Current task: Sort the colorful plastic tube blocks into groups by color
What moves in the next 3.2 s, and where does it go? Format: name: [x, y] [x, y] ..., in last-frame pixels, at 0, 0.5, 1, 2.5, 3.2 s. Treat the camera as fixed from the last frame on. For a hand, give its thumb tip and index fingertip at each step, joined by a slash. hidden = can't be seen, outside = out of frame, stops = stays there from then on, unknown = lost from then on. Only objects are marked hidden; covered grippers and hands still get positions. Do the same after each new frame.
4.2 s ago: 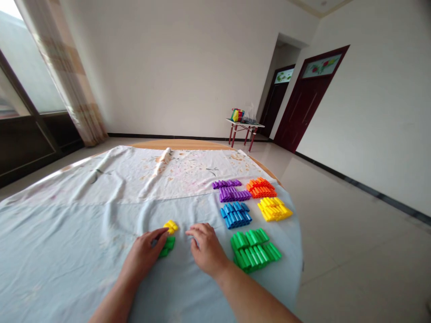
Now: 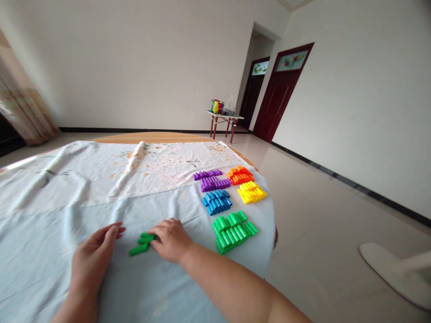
green double tube block: [146, 239] [167, 242] [171, 243] [252, 226] hidden
left hand: [119, 228]/[120, 226] [120, 229]/[121, 226] [128, 232]/[128, 228] [126, 231]/[127, 229] [119, 230]/[122, 227]
right hand: [150, 245]/[147, 236] [165, 256]/[168, 239] [167, 258]/[171, 239] [254, 231]/[251, 225] [151, 258]/[145, 251]

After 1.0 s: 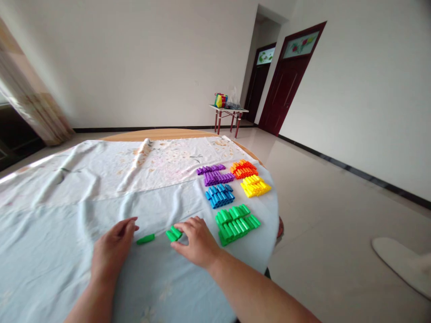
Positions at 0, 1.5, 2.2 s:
green double tube block: [174, 234] [253, 219] hidden
left hand: [133, 224]/[134, 220] [132, 223]/[133, 221] [125, 222]/[129, 220]
right hand: [171, 248]/[174, 231] [255, 223]/[253, 218] [155, 248]/[149, 241]

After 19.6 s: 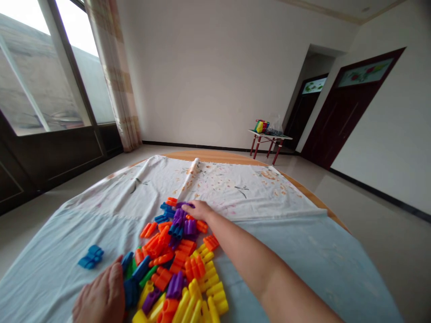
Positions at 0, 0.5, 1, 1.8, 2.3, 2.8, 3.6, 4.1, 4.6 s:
pile of colorful tube blocks: [176, 265] [174, 285] [151, 283] [161, 260] [161, 263] [159, 276] [155, 296] [163, 267] [166, 252]
right hand: [184, 209]/[187, 207] outside/[243, 299] [178, 308]/[183, 261] [219, 249]/[218, 240] [219, 250]/[218, 239] [219, 250]/[219, 240] outside [217, 257]/[221, 232] [294, 224]/[301, 217]

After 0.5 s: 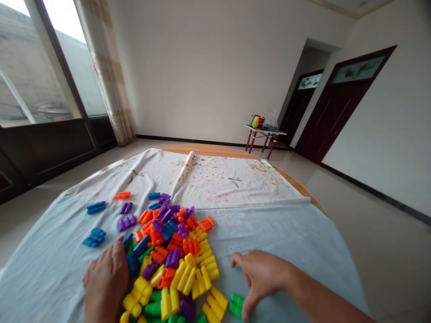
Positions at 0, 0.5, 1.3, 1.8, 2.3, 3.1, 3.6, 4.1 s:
pile of colorful tube blocks: [170, 260] [149, 259] [157, 242] [157, 244] [156, 254] [153, 269] [159, 244] [163, 232]
left hand: [118, 247]/[123, 241] [107, 249]/[111, 243] [124, 196]/[119, 192] [120, 201]/[119, 207] [133, 200]/[135, 199] [84, 288]/[84, 269] [138, 269]/[129, 240] [244, 267]/[239, 243]
right hand: outside/[230, 269] [173, 276]/[178, 240] [211, 231]/[210, 224] [210, 232]/[210, 223] [211, 232]/[211, 224] outside/[159, 321] [208, 235]/[212, 215] [279, 210]/[286, 204]

